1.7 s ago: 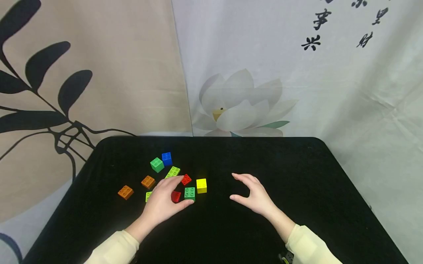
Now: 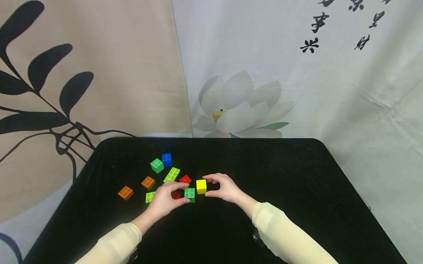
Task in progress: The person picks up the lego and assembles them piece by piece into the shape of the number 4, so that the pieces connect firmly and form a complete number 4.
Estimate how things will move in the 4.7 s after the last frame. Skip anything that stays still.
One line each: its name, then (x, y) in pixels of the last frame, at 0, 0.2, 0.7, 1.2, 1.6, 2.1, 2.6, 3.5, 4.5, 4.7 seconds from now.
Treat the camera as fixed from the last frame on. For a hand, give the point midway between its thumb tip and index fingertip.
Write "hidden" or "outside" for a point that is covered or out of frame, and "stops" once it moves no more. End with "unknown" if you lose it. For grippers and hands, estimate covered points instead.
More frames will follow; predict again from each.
yellow square brick: (202, 186) (201, 186) (209, 184) (221, 183) (222, 183) (222, 184) stops
green square brick: (190, 195) (189, 195) (189, 194) (197, 186) (207, 183) (217, 175) (219, 175) stops
left hand: (185, 192) (185, 193) (184, 193) (192, 184) (202, 179) (212, 173) (215, 172) stops
right hand: (201, 185) (200, 186) (208, 184) (221, 184) stops

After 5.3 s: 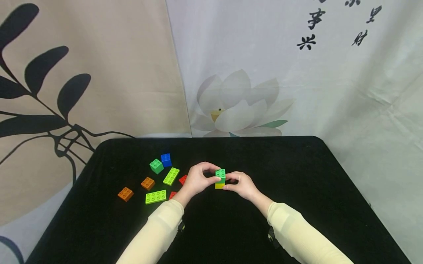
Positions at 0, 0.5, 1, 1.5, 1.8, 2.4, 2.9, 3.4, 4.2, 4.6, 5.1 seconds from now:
long lime green brick: (156, 197) (156, 197) (156, 197) (156, 197) (156, 197) (156, 197) (155, 196) (155, 196) (159, 193) (171, 188) (190, 180)
left hand: (216, 174) (214, 172) (194, 178) (170, 185) (162, 188) (158, 194) (158, 195) (156, 195) (160, 191) (172, 186) (190, 177)

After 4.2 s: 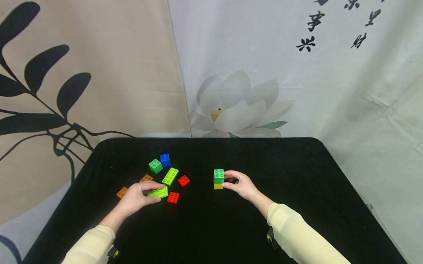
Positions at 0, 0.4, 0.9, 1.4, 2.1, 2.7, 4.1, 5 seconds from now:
long lime green brick: (159, 192) (171, 187) (190, 180) (203, 175) (213, 169) stops
left hand: (159, 191) (171, 186) (189, 177) (204, 173) (214, 168) (216, 170) (217, 171) (211, 168)

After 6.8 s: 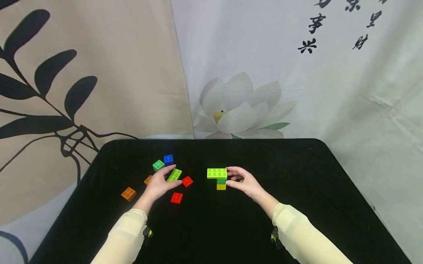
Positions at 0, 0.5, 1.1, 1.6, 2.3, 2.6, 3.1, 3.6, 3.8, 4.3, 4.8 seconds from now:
long lime green brick: (174, 176) (174, 176) (175, 177) (175, 177) (177, 175) (180, 172) (193, 168) (201, 169) (204, 169) (208, 171) (208, 171)
left hand: (174, 172) (173, 174) (173, 175) (173, 177) (175, 174) (178, 171) (192, 167) (202, 167) (204, 167) (208, 169) (208, 170)

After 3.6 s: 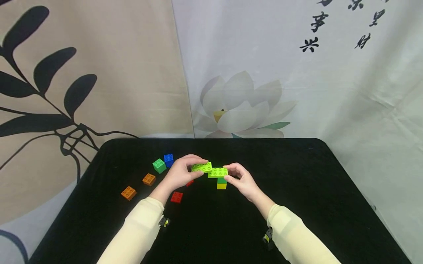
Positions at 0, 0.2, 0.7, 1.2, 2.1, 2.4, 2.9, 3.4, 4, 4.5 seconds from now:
left hand: (202, 166) (204, 167) (208, 169) (209, 169) (209, 170) (208, 170) (209, 170) (203, 167) (180, 175) (174, 190)

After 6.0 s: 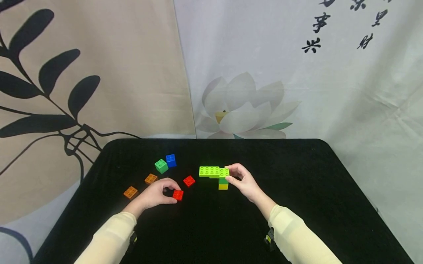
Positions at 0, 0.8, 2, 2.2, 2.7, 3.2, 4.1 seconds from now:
red square brick: (178, 195) (191, 185) (206, 178) (207, 178) (207, 177) hidden hidden
left hand: (175, 195) (187, 185) (201, 172) stops

